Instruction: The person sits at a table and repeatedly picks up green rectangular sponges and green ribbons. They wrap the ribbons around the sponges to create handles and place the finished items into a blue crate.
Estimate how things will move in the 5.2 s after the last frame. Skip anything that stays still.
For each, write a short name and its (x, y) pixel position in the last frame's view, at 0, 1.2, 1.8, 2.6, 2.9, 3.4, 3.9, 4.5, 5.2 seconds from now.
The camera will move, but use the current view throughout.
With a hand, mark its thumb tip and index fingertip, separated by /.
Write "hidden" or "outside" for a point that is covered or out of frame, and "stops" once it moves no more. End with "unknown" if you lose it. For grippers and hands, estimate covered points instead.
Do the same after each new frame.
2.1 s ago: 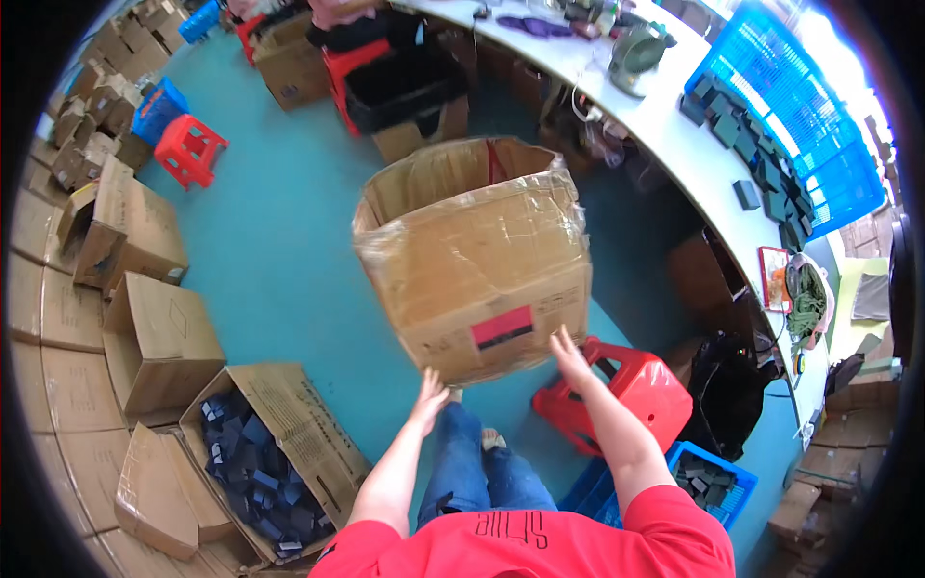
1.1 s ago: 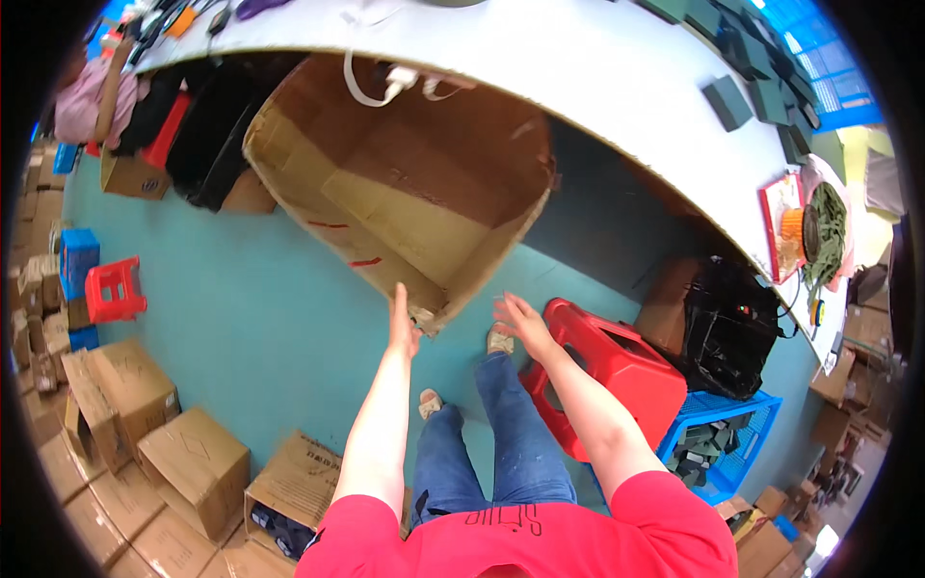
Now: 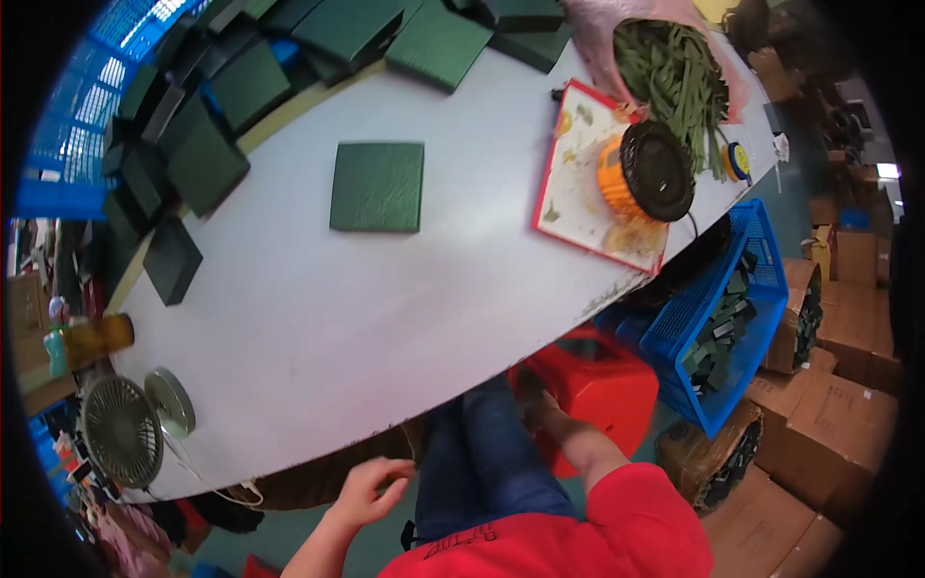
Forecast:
red plastic stool: (590, 397) (579, 369) stops
row of dark green boxes: hidden outside outside outside outside outside (219, 233) (262, 319) (262, 319)
left hand: (405, 485)/(410, 469) (224, 269)/(186, 234) (260, 267)/(241, 244) outside outside outside (177, 271)/(138, 227) (150, 124)/(129, 107) (133, 132)/(123, 98)
right hand: (532, 426)/(532, 418) (545, 55)/(532, 27) (486, 12)/outside outside outside outside (320, 196)/(237, 189) (241, 1)/outside (264, 102)/(215, 48)

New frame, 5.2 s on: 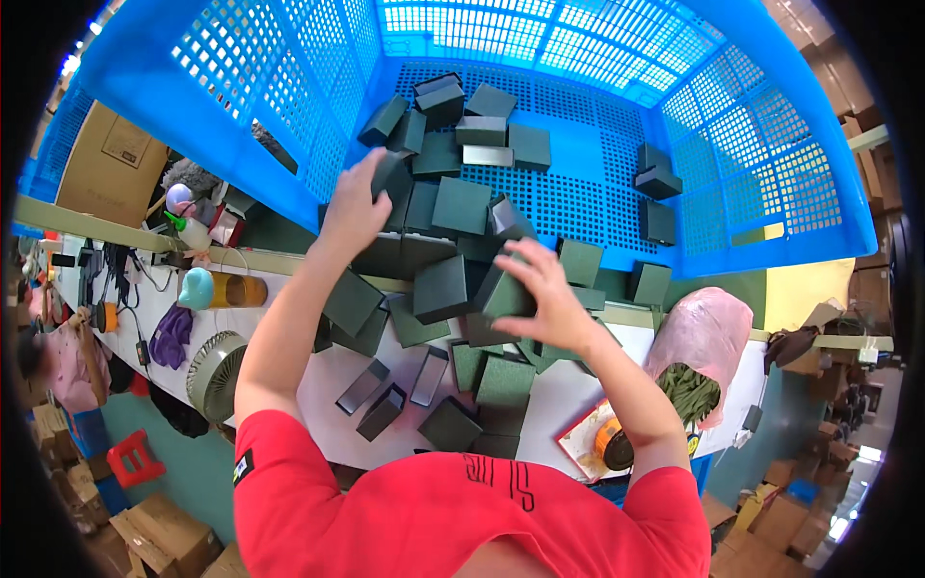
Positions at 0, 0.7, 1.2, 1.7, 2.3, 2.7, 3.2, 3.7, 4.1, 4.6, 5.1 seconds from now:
red plastic stool: (533, 503) (533, 503) (533, 503) (533, 503) (533, 503) (508, 519) (483, 502) (490, 481) (487, 450) hidden hidden
small stack of dark green boxes: (439, 98) (442, 100) (434, 126) (479, 359) (494, 421) stops
left hand: (381, 196)/(387, 152) (440, 129)/(437, 65) (416, 141)/(422, 114) (437, 371)/(458, 362) (462, 470)/(485, 461) (467, 487)/(472, 488) (404, 465)/(404, 458) (390, 468)/(384, 461) (413, 473)/(405, 465) (568, 515)/(574, 510) (565, 533)/(574, 531)
right hand: (502, 326)/(500, 262) (513, 378)/(512, 354) (517, 426)/(517, 412) (484, 471)/(509, 457) (533, 487)/(531, 479) (512, 498)/(506, 497) (458, 491)/(464, 476) (469, 475)/(469, 470) (511, 452)/(508, 450) (578, 515)/(575, 511) (563, 529)/(574, 516)

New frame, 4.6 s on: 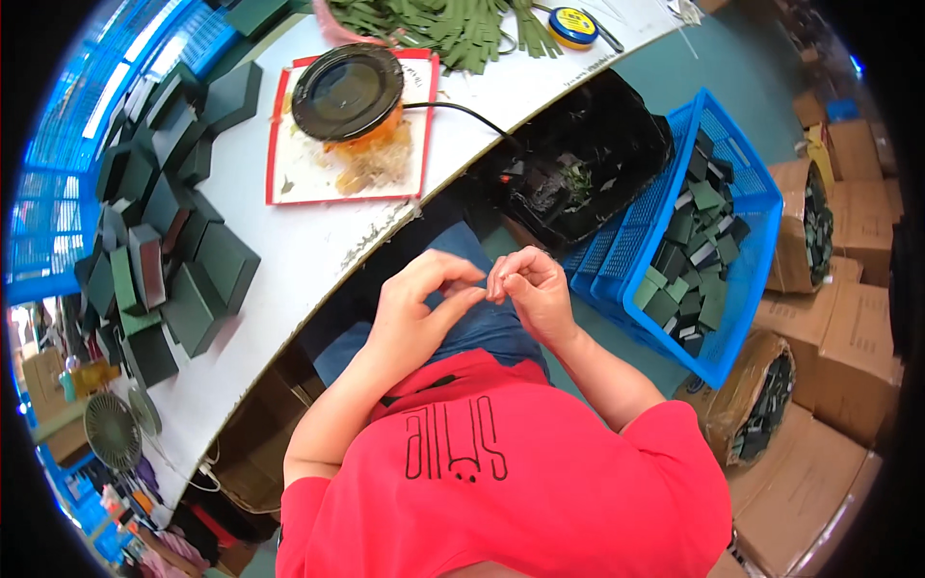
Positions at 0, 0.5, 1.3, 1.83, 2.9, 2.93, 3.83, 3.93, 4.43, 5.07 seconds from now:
green textured box sleeve: (227, 264) (227, 264) (227, 264) (227, 264) (227, 264) (227, 264) (282, 280) (275, 279) (288, 280) (268, 298)
left hand: (475, 295)/(473, 279) (494, 334)/(493, 315) (479, 309)/(488, 295) (498, 317)/(493, 301) (276, 310)/(253, 310) (267, 309)/(232, 304) (302, 332)/(289, 276) (290, 328)/(281, 272) (319, 303)/(286, 277) (295, 324)/(265, 301)
right hand: (509, 280)/(504, 279) (487, 330)/(488, 287) (483, 306)/(480, 270) (489, 308)/(475, 269) (523, 205)/(517, 228) (516, 205)/(509, 227) (526, 80)/(518, 67) (516, 55)/(504, 42) (475, 64)/(458, 44) (466, 68)/(465, 63)

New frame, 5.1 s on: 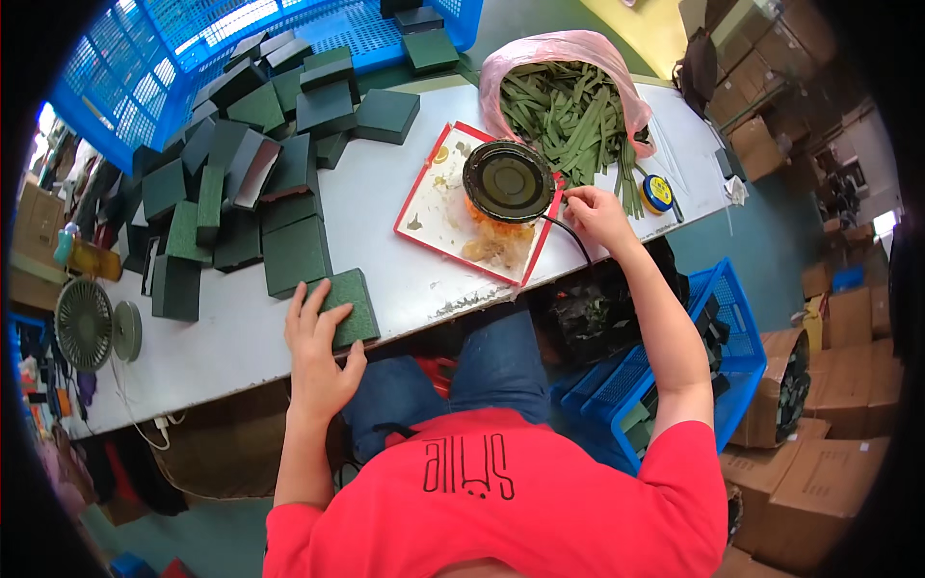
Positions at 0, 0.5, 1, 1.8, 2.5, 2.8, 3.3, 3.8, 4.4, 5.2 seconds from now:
green textured box sleeve: (344, 309) (357, 314) (337, 325) (377, 304) (380, 302) (381, 302) (385, 303) (411, 319) (415, 326) (409, 326)
olive green ribbon: hidden hidden (588, 185) (656, 170) (534, 229) (529, 231) (534, 232) (447, 341) (441, 352) (455, 343)
left hand: (358, 343)/(344, 311) (379, 345)/(358, 312) (365, 342)/(325, 309) (395, 335)/(377, 273) unknown
right hand: (569, 197)/(567, 192) (552, 204)/(559, 186) (580, 179)/(581, 173) (649, 183)/(636, 172) (536, 231)/(532, 240) (533, 226)/(531, 240) (539, 236)/(539, 245) (451, 342)/(461, 348) (439, 354)/(456, 363) (477, 325)/(465, 303)

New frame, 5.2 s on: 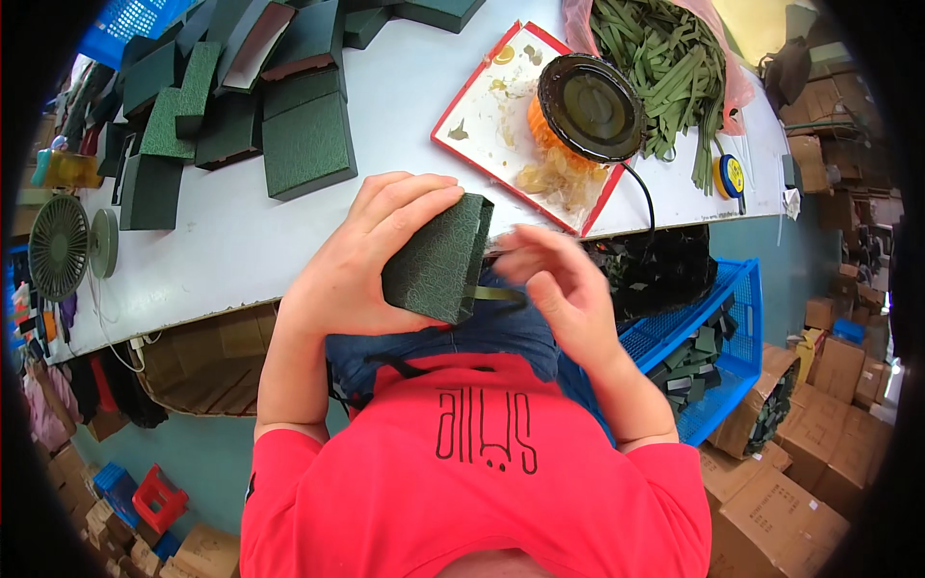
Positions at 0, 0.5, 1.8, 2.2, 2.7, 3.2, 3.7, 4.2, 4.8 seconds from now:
green textured box sleeve: (438, 260) (449, 271) (415, 255) (419, 261) (424, 261) (447, 285) (450, 293) (448, 295) (450, 274)
olive green ribbon: (496, 295) (537, 286) (523, 251) (528, 250) (529, 251) (496, 332) (503, 344) (501, 331) (507, 283)
left hand: (435, 302)/(461, 193) (448, 319)/(466, 208) (422, 302)/(417, 200) (422, 308)/(421, 203) (424, 309)/(425, 206) (437, 335)/(468, 214) (437, 333)/(480, 222) (431, 332)/(479, 234) (441, 312)/(476, 211)
right hand: (525, 276)/(513, 242) (586, 263)/(563, 237) (631, 188)/(614, 192) (622, 177)/(607, 188) (616, 170)/(605, 183) (513, 267)/(519, 281) (493, 267)/(509, 287) (498, 262)/(489, 278) (493, 296)/(498, 302)

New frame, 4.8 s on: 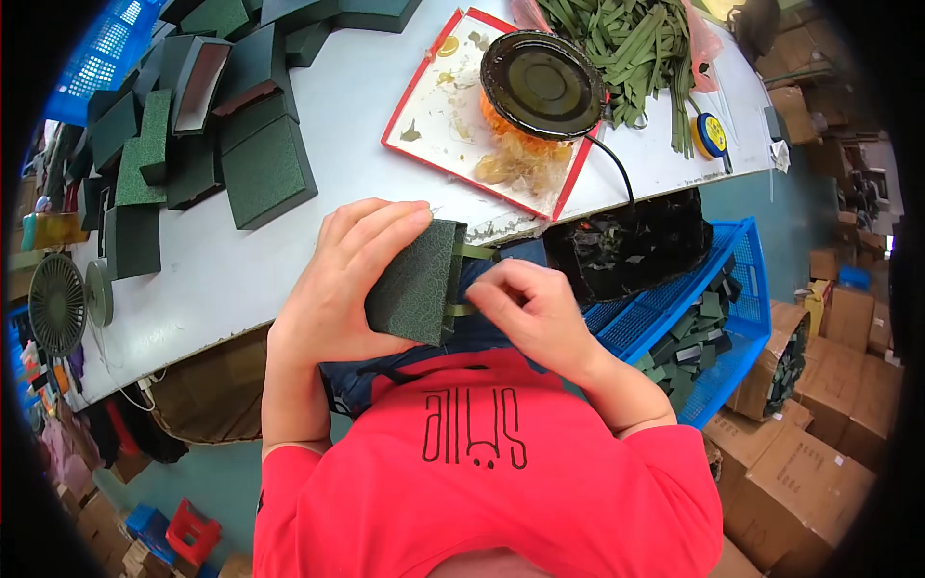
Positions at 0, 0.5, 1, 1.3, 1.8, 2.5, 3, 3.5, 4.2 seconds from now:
green textured box sleeve: (415, 282) (402, 278) (393, 274) (356, 279) (352, 233) (344, 228) (355, 239) (364, 241) (363, 240)
olive green ribbon: (477, 282) (513, 271) (517, 264) (471, 266) (355, 154) (340, 164) (378, 210) (389, 217) (388, 214)
olive green ribbon: hidden hidden hidden hidden hidden (622, 123) (619, 126) (633, 130) (650, 200)
left hand: (416, 320)/(428, 215) (411, 319)/(409, 216) (405, 315)/(397, 215) (381, 330)/(338, 213) (324, 237)/(305, 198) (365, 286)/(354, 281) (369, 288)/(369, 207) (376, 289)/(383, 209) (378, 289)/(383, 208)
right hand: (465, 297)/(474, 301) (529, 258)/(521, 251) (559, 237)/(550, 240) (736, 233)/(709, 238) (672, 162)/(674, 151) (629, 124)/(631, 122) (642, 132)/(643, 121) (651, 128)/(640, 122) (675, 198)/(667, 182)

